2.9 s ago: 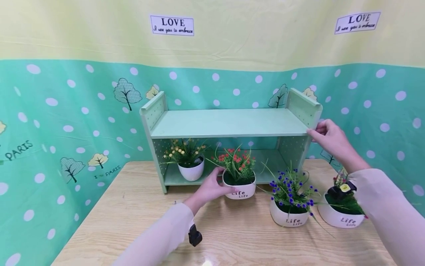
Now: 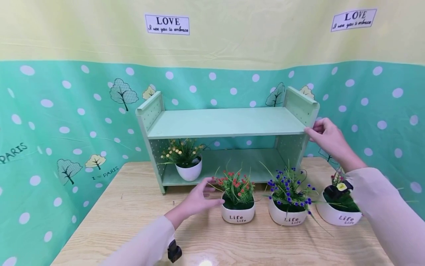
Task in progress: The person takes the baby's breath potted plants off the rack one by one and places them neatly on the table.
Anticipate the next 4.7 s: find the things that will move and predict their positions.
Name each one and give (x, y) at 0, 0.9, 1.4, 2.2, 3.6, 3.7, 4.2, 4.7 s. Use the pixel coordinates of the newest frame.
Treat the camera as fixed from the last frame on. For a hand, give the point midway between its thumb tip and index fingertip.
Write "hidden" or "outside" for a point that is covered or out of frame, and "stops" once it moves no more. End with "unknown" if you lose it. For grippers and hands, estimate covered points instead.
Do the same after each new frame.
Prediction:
left hand: (216, 190) (189, 180) (176, 174) (176, 168) (184, 163) (183, 164) (181, 167) (180, 170)

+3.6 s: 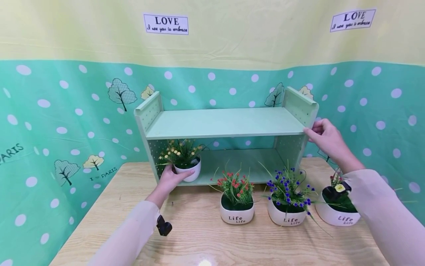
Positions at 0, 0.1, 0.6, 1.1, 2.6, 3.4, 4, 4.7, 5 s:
yellow-flowered plant in round white pot: (186, 164) (185, 164) (183, 166) (183, 170) (185, 198) (186, 203) stops
left hand: (183, 164) (182, 164) (180, 167) (179, 171) (180, 201) (182, 209) (179, 210) (173, 204) (169, 191)

